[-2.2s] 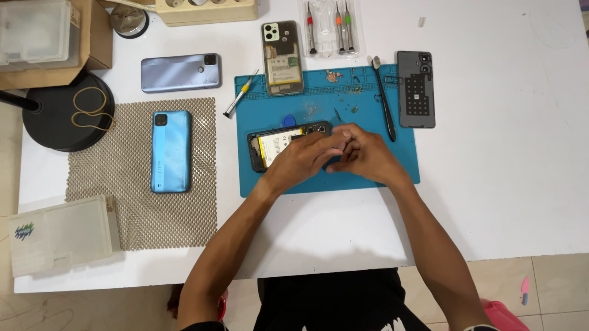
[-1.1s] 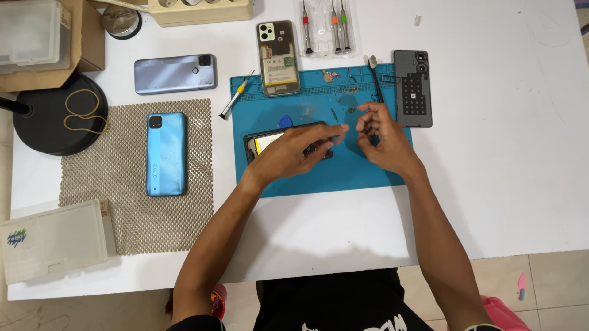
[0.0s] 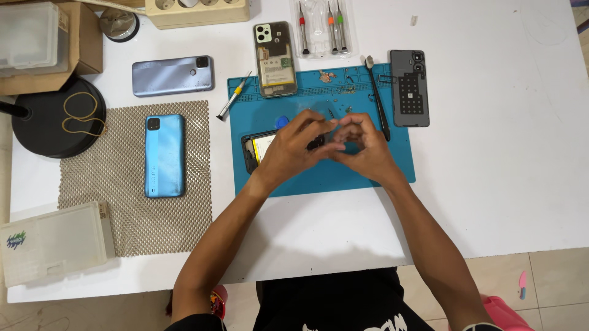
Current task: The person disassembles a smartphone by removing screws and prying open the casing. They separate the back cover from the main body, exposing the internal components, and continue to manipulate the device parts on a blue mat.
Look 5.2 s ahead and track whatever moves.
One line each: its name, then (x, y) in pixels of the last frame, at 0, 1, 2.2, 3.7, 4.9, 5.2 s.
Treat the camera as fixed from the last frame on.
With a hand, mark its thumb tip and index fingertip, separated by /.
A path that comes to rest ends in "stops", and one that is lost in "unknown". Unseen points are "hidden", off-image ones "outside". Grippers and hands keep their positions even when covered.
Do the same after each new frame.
black phone midframe: (283, 146) (283, 146) (283, 146) (291, 148) (309, 121) (328, 127)
silver screwdriver with black cap: (322, 135) (312, 113) (257, 114) stops
left hand: (339, 148)/(334, 124) (319, 122)/(304, 81) (289, 165)/(291, 115) (292, 173)/(289, 127) (322, 132)/(305, 106) (337, 142)/(310, 99)
right hand: (329, 155)/(340, 122) (342, 153)/(337, 140) (324, 175)/(329, 124) (315, 168)/(326, 129) (354, 116)/(347, 113) (347, 125)/(342, 115)

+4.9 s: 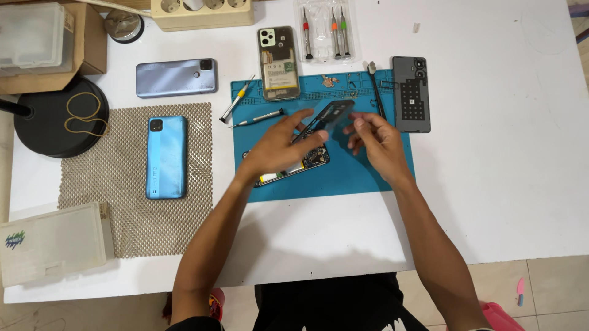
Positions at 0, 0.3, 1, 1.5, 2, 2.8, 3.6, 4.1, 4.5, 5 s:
black phone midframe: (313, 126) (332, 132) (369, 134) (366, 136) (356, 132) (350, 137) (359, 118) (335, 108) (327, 97) (330, 101)
left hand: (325, 137)/(308, 111) (340, 147)/(314, 104) (335, 121)/(334, 121) (332, 118)/(331, 115) (350, 126)/(356, 112) (353, 128)/(358, 119) (368, 150)/(372, 134) (331, 137)/(349, 122) (322, 134)/(343, 120) (329, 136)/(343, 122)
right hand: (357, 121)/(350, 118) (350, 130)/(345, 120) (385, 114)/(373, 110) (343, 143)/(366, 105) (363, 134)/(369, 94) (356, 139)/(359, 100) (352, 146)/(371, 103) (363, 134)/(398, 101) (366, 127)/(368, 120) (363, 130)/(359, 124)

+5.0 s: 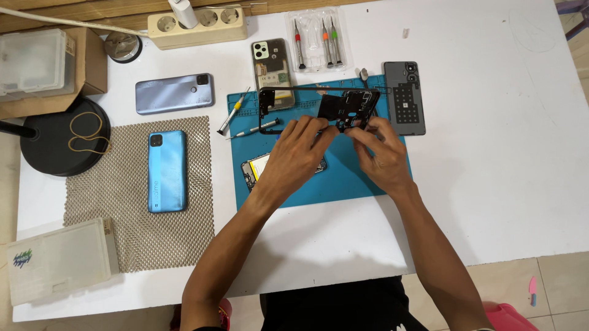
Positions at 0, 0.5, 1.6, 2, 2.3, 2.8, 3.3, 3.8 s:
left hand: (320, 144)/(332, 129) (318, 145)/(330, 130) (302, 145)/(325, 130) (305, 145)/(324, 130) (307, 145)/(325, 132) (306, 146)/(328, 131) (310, 148)/(330, 130) (311, 150)/(333, 132)

